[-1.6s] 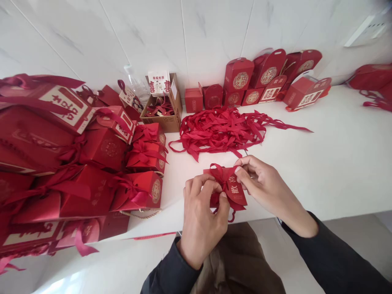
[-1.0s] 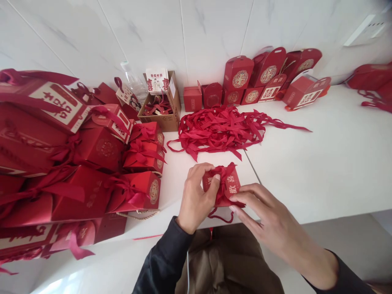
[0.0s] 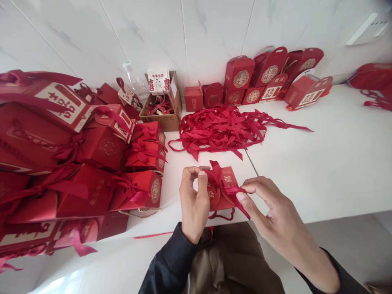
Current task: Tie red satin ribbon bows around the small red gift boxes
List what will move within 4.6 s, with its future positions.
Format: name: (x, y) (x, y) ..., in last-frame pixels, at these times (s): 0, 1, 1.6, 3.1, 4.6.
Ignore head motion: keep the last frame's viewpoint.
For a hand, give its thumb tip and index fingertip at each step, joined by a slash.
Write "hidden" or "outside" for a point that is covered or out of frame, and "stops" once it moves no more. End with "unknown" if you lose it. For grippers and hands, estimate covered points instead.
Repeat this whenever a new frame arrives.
small red gift box: (222, 189) (219, 191) (225, 190) (226, 194) (229, 197)
left hand: (202, 170)/(205, 175) (194, 179)/(198, 168) (210, 188)/(209, 175) (208, 184)/(210, 189) (214, 185)/(215, 191)
right hand: (239, 194)/(239, 198) (249, 196)/(249, 182) (253, 198)/(253, 193) (247, 188)/(247, 191) (247, 193)/(244, 197)

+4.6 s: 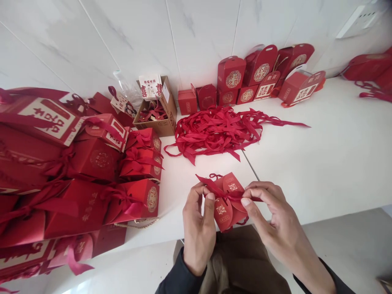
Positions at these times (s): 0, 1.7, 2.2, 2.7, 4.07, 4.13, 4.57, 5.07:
small red gift box: (227, 203) (136, 143) (128, 142) (126, 139) stops
red satin ribbon: (225, 195) (128, 129) (121, 127) (116, 123) stops
small red gift box: (301, 88) (301, 88) (301, 88) (301, 88) (293, 84) (292, 84) (207, 133) (212, 148)
left hand: (211, 191)/(213, 197) (145, 153)/(131, 136) (151, 155)/(142, 137) (198, 152)/(196, 144) (203, 149)/(207, 147) (203, 149)/(207, 147) (219, 157)/(198, 136) (222, 170)/(197, 144)

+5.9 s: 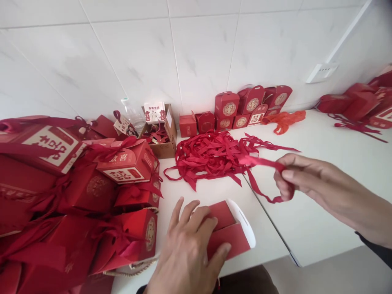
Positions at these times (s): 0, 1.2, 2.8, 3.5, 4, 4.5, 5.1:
small red gift box: (225, 230) (264, 239) (222, 244) (217, 248) (218, 244) (222, 233) (230, 236)
red satin ribbon: (269, 165) hidden (253, 193) (204, 228) (170, 246) (211, 222) (221, 223)
left hand: (220, 237)/(220, 225) (230, 220)/(241, 224) (194, 236)/(185, 218) (194, 223)/(194, 233) (44, 289)/(44, 289) unknown

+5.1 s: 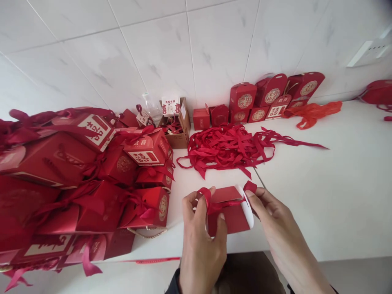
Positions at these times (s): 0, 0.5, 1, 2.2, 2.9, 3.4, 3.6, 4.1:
small red gift box: (228, 211) (230, 214) (226, 218) (231, 226) (231, 226) (231, 226) (229, 217) (227, 219)
red satin ribbon: (224, 204) (229, 205) (227, 215) (218, 170) (229, 192) (229, 195) (227, 210) (227, 213)
left hand: (213, 211)/(213, 192) (219, 209)/(226, 209) (207, 203)/(214, 208) (239, 181)/(239, 194) (217, 192)/(231, 196) (208, 211)/(209, 214) (188, 222)/(191, 225) (224, 232)/(219, 203)
right hand: (245, 190)/(247, 203) (245, 199)/(247, 209) (245, 206)/(248, 213) (224, 171)/(211, 164) (227, 181)/(221, 187) (251, 181)/(251, 183) (270, 192)/(271, 195) (242, 216)/(236, 214)

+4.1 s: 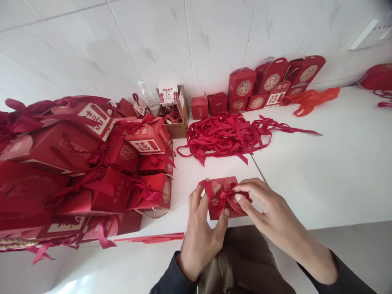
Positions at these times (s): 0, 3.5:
left hand: (222, 209)/(218, 185) (156, 221)/(159, 221)
right hand: (238, 194)/(233, 193) (311, 217)/(302, 203)

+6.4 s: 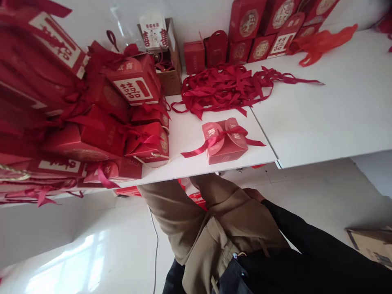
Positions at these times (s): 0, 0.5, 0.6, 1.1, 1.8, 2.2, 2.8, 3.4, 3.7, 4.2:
small red gift box: (225, 140) (225, 140) (225, 140) (225, 140) (222, 137) (222, 137) (220, 132) (216, 134) (213, 139) (215, 138)
red satin ribbon: (223, 136) (223, 136) (223, 136) (222, 142) (221, 135) (220, 134) (218, 126) (214, 128) (213, 131) (212, 133)
right hand: (237, 188)/(236, 185) (233, 186)/(234, 187) (238, 185)/(240, 189) (246, 143)/(239, 134) (241, 122)/(240, 134) (244, 126)/(243, 130) (241, 121)/(240, 122) (242, 120)/(243, 123) (240, 120)/(241, 126) (226, 133)/(223, 132)

